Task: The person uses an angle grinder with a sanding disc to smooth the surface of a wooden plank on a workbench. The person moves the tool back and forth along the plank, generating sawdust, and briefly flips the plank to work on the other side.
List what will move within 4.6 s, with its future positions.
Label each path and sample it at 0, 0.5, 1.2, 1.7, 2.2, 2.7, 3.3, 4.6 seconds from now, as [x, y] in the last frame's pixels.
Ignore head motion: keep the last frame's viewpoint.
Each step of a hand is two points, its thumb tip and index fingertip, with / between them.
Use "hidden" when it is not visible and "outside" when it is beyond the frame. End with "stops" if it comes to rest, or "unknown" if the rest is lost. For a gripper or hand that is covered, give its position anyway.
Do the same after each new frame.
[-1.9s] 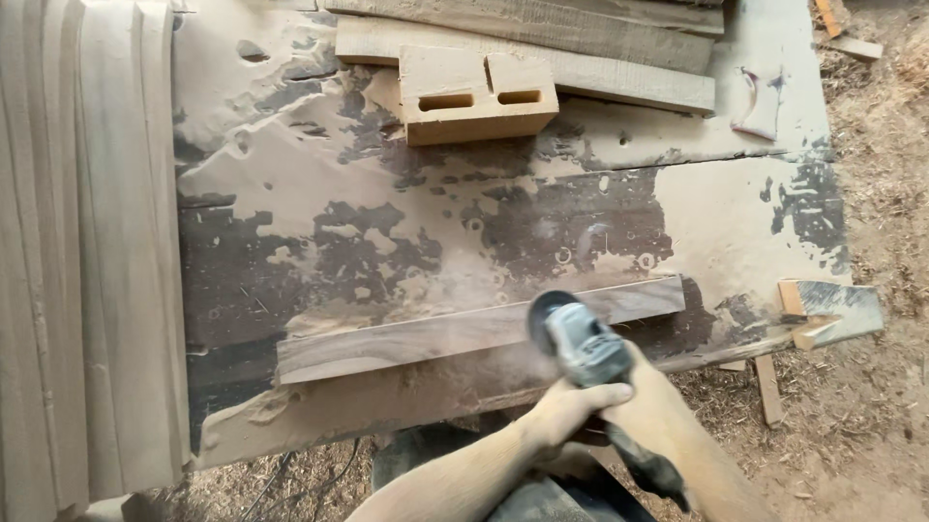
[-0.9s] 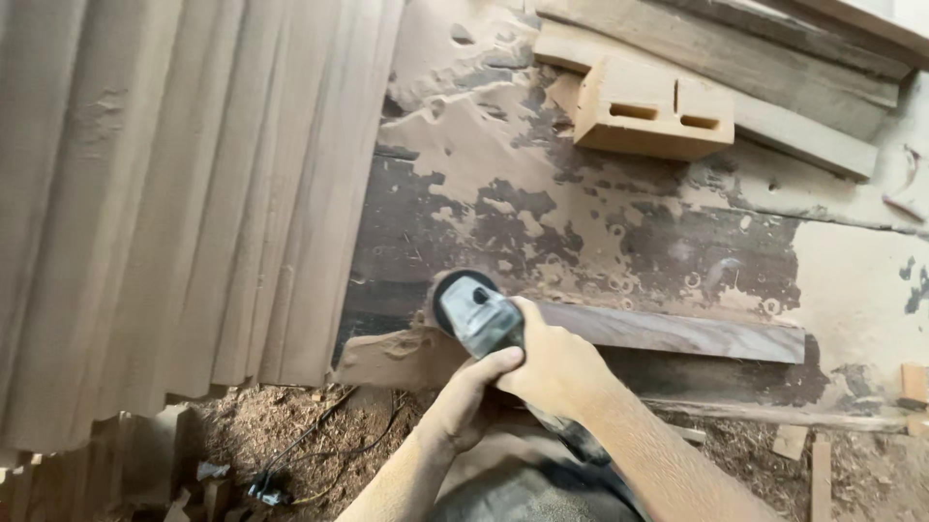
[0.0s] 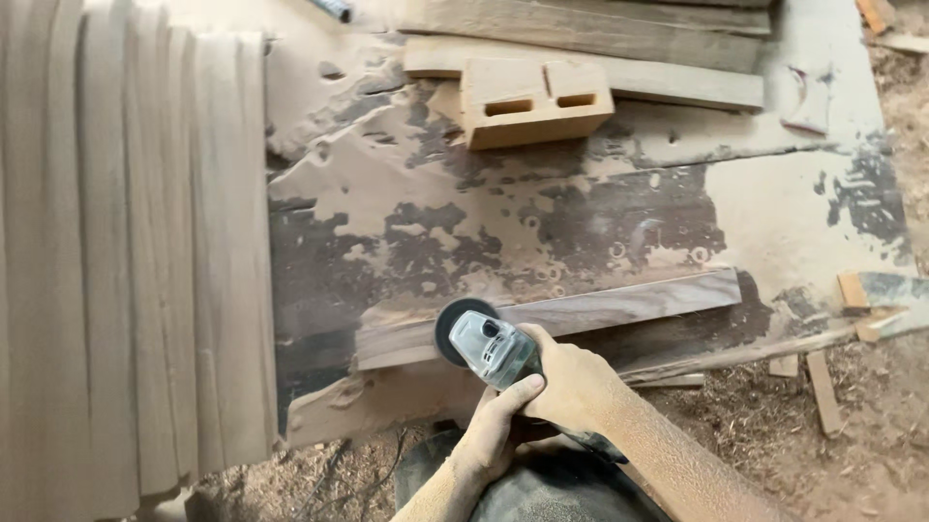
angle grinder with sanding disc: [507, 358] [621, 358] [848, 436] [874, 478] [898, 499] [886, 494] [891, 495] [686, 327]
long wooden plank with dark grain: [552, 318] [552, 318] [552, 318] [552, 318] [569, 329] [559, 325] [542, 326] [508, 313]
left hand: [535, 377]/[540, 359] [651, 381]/[649, 374] [506, 375]/[473, 323] [673, 370]/[667, 311] [559, 351]/[593, 304] [564, 330]/[561, 302] [577, 346]/[597, 303] [686, 358]/[675, 357]
right hand: [526, 402]/[521, 324] [635, 400]/[636, 338] [861, 442]/[835, 411] [877, 489]/[851, 455] [904, 510]/[872, 471] [891, 504]/[865, 467] [891, 509]/[861, 469] [666, 346]/[712, 301]

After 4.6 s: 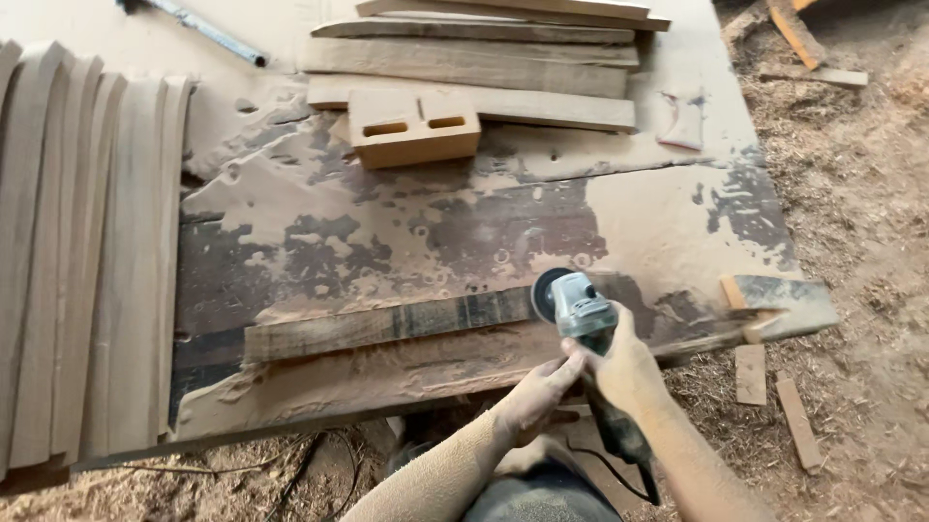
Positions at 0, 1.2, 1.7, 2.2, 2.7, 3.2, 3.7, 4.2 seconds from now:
angle grinder with sanding disc: [588, 325] [500, 335] [434, 357] [480, 366] [600, 336] [412, 358] [595, 350] [469, 341]
long wooden plank with dark grain: [438, 316] [438, 316] [432, 331] [441, 347] [425, 339] [438, 338] [422, 355] [441, 337]
left hand: [581, 353]/[589, 359] [261, 357]/[236, 338] [286, 356]/[259, 342] [307, 370]/[280, 363] [293, 361]/[272, 359] [302, 365]/[284, 359] [289, 373]/[284, 363] [296, 355]/[278, 352]
right hand: [565, 343]/[616, 301] [465, 356]/[522, 333] [404, 382]/[462, 335] [453, 395]/[513, 353] [561, 344]/[616, 338] [389, 391]/[445, 343] [560, 366]/[621, 348] [437, 368]/[500, 340]

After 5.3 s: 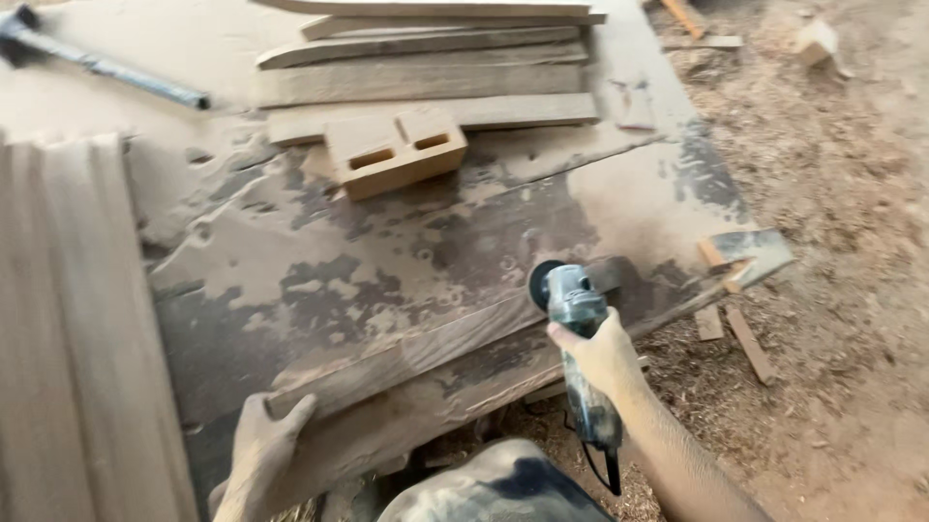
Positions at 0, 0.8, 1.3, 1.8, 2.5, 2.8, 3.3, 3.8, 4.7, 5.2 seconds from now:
angle grinder with sanding disc: [579, 315] [564, 324] [559, 317] [488, 363] [594, 311] [430, 361] [582, 314] [512, 330] [585, 310] [443, 363]
long wooden plank with dark grain: [450, 339] [439, 348] [439, 341] [423, 361] [443, 343] [430, 335] [432, 358] [435, 343] [434, 354] [439, 341]
left hand: [310, 400]/[281, 401] [307, 415]/[269, 416] [299, 408]/[272, 410] [307, 417]/[278, 416] [308, 399]/[276, 402] [289, 405]/[258, 408] [313, 419]/[297, 420] [298, 407]/[267, 411] [307, 416]/[281, 421] [302, 406]/[269, 409]
right hand: [550, 327]/[591, 311] [549, 356]/[583, 320] [531, 341]/[568, 323] [481, 401]/[512, 347] [563, 319]/[599, 301] [422, 400]/[458, 345] [564, 344]/[597, 312] [488, 362]/[525, 335] [559, 337]/[588, 323] [429, 400]/[468, 346]

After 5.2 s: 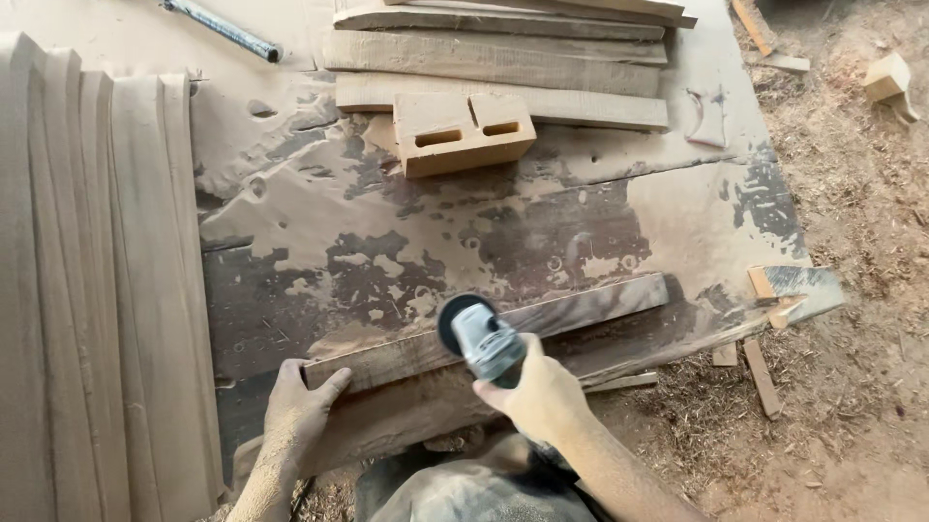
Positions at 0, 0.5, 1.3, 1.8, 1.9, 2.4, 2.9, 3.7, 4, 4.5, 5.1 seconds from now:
angle grinder with sanding disc: [496, 355] [476, 369] [482, 355] [625, 335] [657, 322] [496, 360] [585, 347] [596, 337] [537, 367] [722, 348] [711, 332]
long wooden plank with dark grain: [486, 332] [485, 334] [487, 330] [470, 343] [465, 342] [478, 329] [459, 349] hidden hidden [462, 326] [435, 338]
right hand: [481, 390]/[523, 342] [464, 406]/[499, 352] [466, 394]/[508, 346] [605, 361]/[639, 334] [633, 345]/[660, 331] [486, 394]/[528, 349] [566, 379]/[603, 344] [578, 367]/[607, 350] [532, 412]/[566, 375] [701, 349]/[717, 341] [699, 355]/[680, 322]

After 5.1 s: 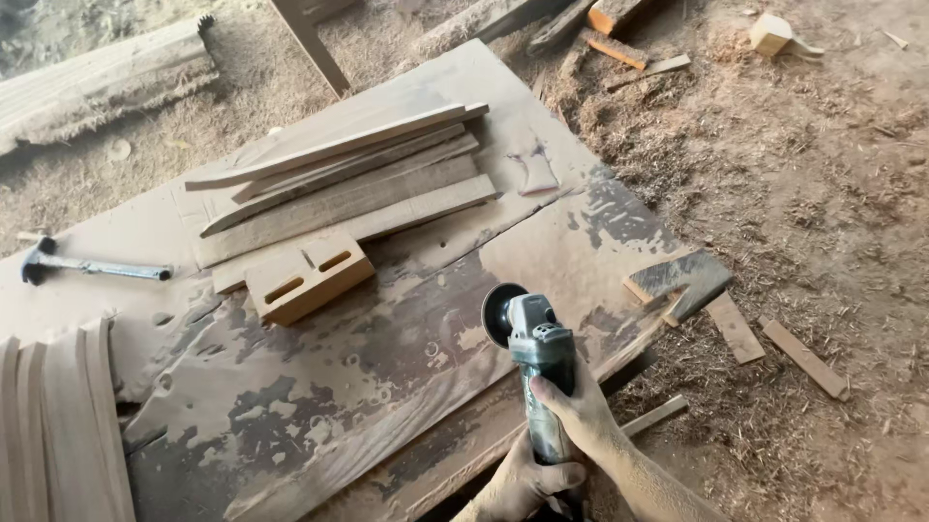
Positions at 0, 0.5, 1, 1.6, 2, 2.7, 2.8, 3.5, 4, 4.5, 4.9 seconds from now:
angle grinder with sanding disc: [543, 355] [397, 436] [457, 407] [526, 362] [549, 352] [542, 354] [552, 354] [532, 372] [468, 408] [390, 454] [377, 480]
left hand: [582, 471]/[583, 422] [412, 440]/[428, 426] [472, 417]/[483, 408] [538, 371]/[549, 370] [564, 359]/[572, 363] [557, 370]/[564, 375] [562, 371]/[569, 379] [546, 384]/[553, 389] [483, 423]/[493, 423] [405, 472]/[417, 458] [397, 503]/[407, 475]
right hand: [535, 384]/[545, 347] [416, 462]/[415, 391] [468, 435]/[472, 368] [537, 393]/[540, 334] [559, 382]/[569, 325] [557, 388]/[567, 332] [562, 385]/[572, 330] [538, 402]/[554, 344] [475, 442]/[490, 380] [403, 488]/[411, 411] [388, 502]/[395, 430]

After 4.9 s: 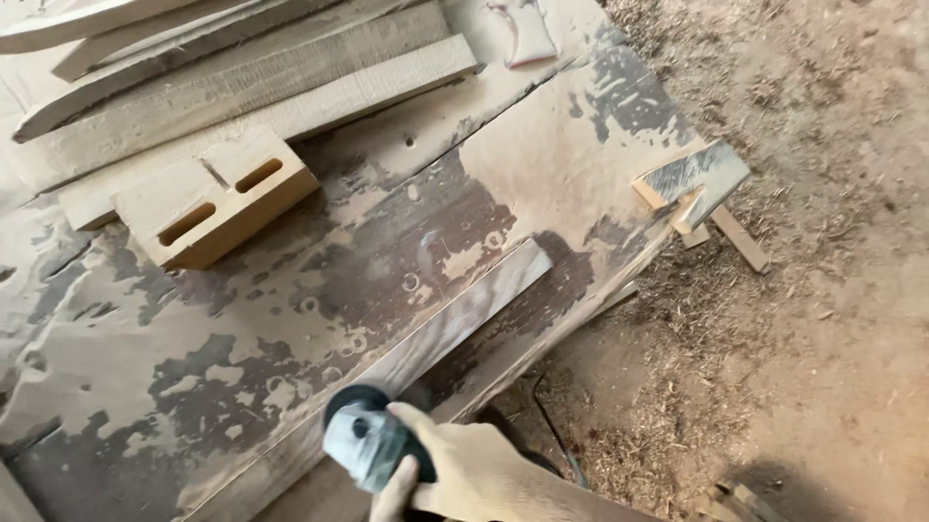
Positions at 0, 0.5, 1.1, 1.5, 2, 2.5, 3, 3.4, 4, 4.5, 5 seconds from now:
angle grinder with sanding disc: [383, 452] [524, 354] [567, 289] [360, 432] [439, 384] [520, 318] [563, 284] [578, 301] [573, 297] [553, 306] [530, 329]
left hand: [407, 465]/[406, 425] [548, 369]/[552, 352] [590, 301]/[588, 293] [392, 439]/[401, 412] [464, 398]/[472, 382] [543, 333]/[546, 325] [585, 297]/[584, 296] [599, 319]/[591, 316] [595, 313]/[587, 310] [580, 320]/[572, 313] [550, 348]/[544, 340]
right hand: [416, 496]/[403, 403] [546, 397]/[539, 307] [581, 322]/[582, 261] [398, 470]/[378, 379] [467, 426]/[453, 341] [543, 358]/[532, 284] [584, 319]/[580, 252] [593, 340]/[594, 272] [591, 331]/[595, 264] [577, 341]/[582, 275] [549, 365]/[557, 300]

